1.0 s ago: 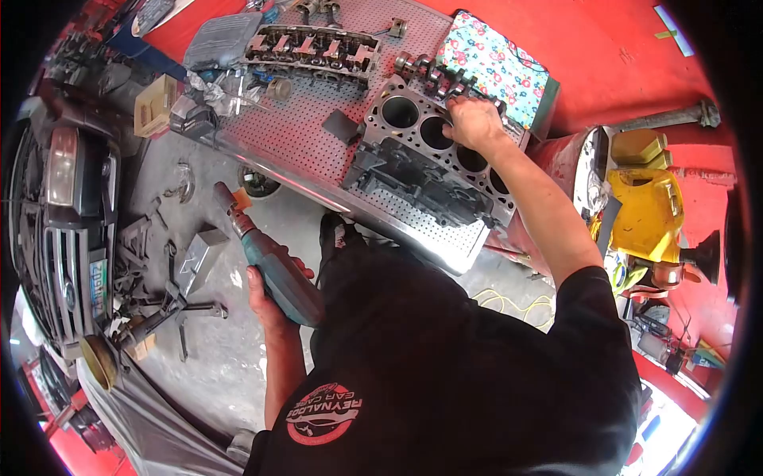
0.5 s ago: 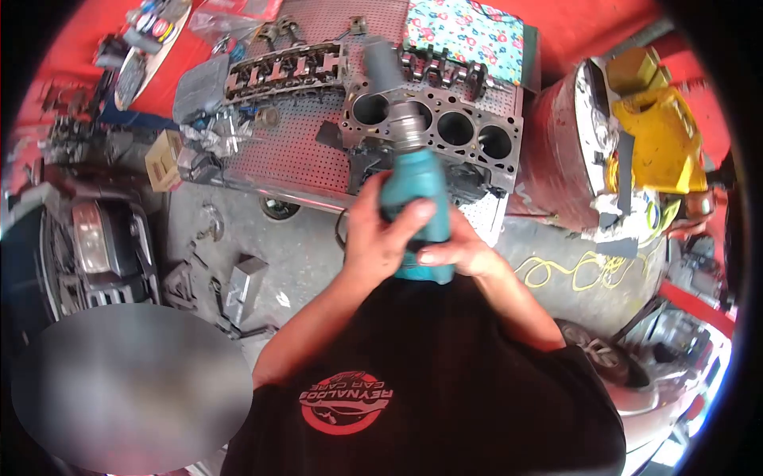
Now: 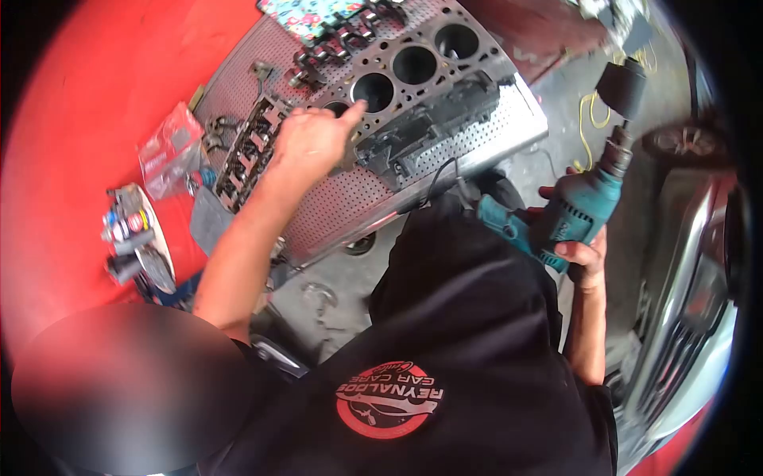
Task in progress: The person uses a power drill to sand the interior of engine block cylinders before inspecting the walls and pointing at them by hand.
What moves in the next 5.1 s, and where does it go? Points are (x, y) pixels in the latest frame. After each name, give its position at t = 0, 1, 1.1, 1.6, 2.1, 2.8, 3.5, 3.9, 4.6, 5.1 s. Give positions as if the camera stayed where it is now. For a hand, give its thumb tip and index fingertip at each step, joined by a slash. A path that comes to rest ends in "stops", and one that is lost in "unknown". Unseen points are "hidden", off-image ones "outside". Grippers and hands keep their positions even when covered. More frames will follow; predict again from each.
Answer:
teal power drill with sanding attachment: (581, 207) (556, 251) (555, 248) (546, 241) (551, 249) (551, 251) (552, 239) (548, 247) (550, 251) (563, 243)
left hand: (336, 132)/(360, 107) (321, 109)/(366, 88) (330, 133)/(365, 100) (359, 82)/(358, 60) (424, 105)/(385, 51) (392, 93)/(385, 83) (381, 116)/(384, 97) (404, 102)/(412, 84) (371, 81)/(358, 37) (318, 108)/(359, 85)
right hand: (565, 248)/(567, 171) (547, 268)/(555, 226) (545, 265)/(552, 223) (533, 260)/(541, 219) (533, 272)/(542, 229) (530, 274)/(543, 234) (534, 264)/(542, 224) (530, 267)/(538, 230) (538, 266)/(537, 235) (558, 253)/(553, 229)

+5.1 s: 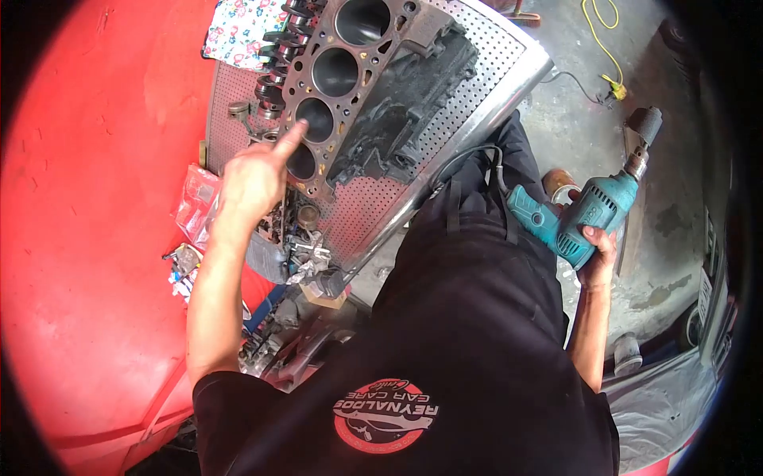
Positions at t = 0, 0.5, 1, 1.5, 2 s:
teal power drill with sanding attachment: (597, 212) (608, 182) (614, 176) (608, 208) (601, 216)
left hand: (271, 159)/(295, 118) (345, 178)/(332, 134) (292, 118)/(306, 109) (268, 121)/(317, 107) (259, 129)/(306, 108)
right hand: (590, 230)/(584, 191) (603, 199)/(590, 167) (607, 203)/(595, 158) (589, 244)/(587, 184) (584, 247)/(586, 189)

